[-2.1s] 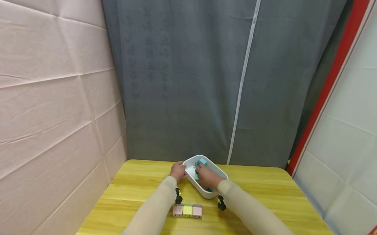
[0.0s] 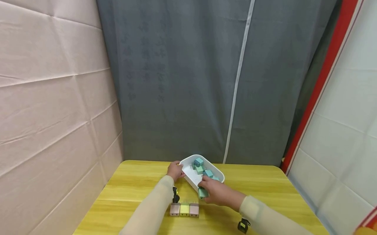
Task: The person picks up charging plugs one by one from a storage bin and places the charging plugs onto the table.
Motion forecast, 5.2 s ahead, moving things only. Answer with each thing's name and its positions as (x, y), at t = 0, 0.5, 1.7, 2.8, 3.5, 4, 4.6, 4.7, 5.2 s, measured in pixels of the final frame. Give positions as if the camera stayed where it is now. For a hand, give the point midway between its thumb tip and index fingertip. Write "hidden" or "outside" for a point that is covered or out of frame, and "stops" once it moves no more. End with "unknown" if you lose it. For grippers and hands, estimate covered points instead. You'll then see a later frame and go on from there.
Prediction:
green charging plug: (203, 193) (204, 197) (204, 204) (203, 210) stops
right hand: (201, 197) (203, 201) (202, 208) (201, 214) (201, 216) (200, 213) (204, 199) (205, 196) (208, 187)

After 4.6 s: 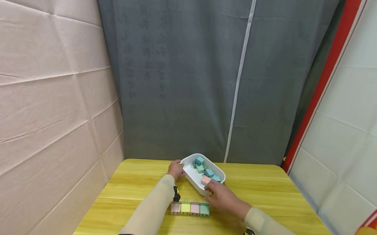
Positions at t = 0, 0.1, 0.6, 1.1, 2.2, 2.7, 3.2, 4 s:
blue charging plug: (209, 186) (209, 186) (209, 186) hidden hidden (204, 180) (204, 176) (212, 181)
right hand: (205, 198) (206, 195) (209, 186) (207, 188) (204, 186) (203, 184) (203, 180) (208, 183)

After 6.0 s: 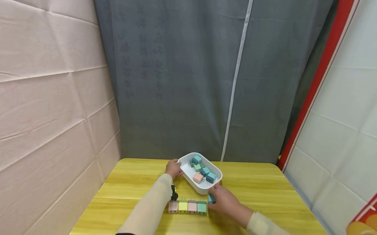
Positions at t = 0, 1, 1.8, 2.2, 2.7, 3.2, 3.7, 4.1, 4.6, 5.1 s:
blue charging plug: (211, 198) (210, 204) (210, 205) (210, 206) stops
right hand: (208, 202) (207, 207) (207, 211) (206, 212) (206, 211) (210, 192) (208, 179) (207, 180) stops

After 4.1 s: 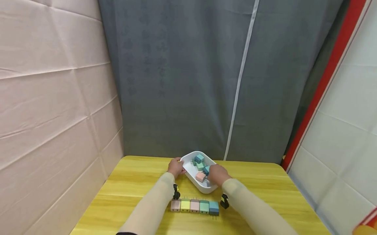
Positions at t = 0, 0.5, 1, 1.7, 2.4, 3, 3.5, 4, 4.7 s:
blue charging plug: hidden hidden hidden hidden (210, 172) (213, 178) (219, 184) (222, 188) (223, 190)
right hand: (210, 180) (210, 180) (209, 182) (208, 180) (208, 174) (209, 181) (215, 187) (218, 191) (219, 195)

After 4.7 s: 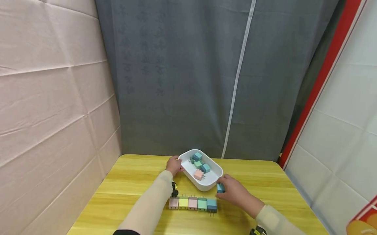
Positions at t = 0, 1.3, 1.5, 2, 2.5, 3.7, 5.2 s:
blue charging plug: (221, 188) (220, 197) (220, 199) (220, 201) (220, 203) (220, 204) (221, 206)
right hand: (217, 192) (217, 203) (217, 204) (217, 206) (217, 208) (215, 210) (204, 177)

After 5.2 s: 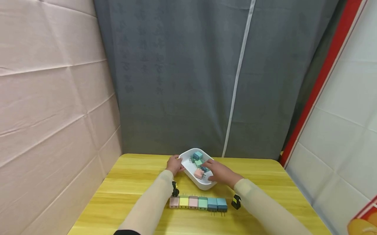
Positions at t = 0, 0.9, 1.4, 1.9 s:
right hand: (204, 176) (194, 177) (195, 178) (196, 174)

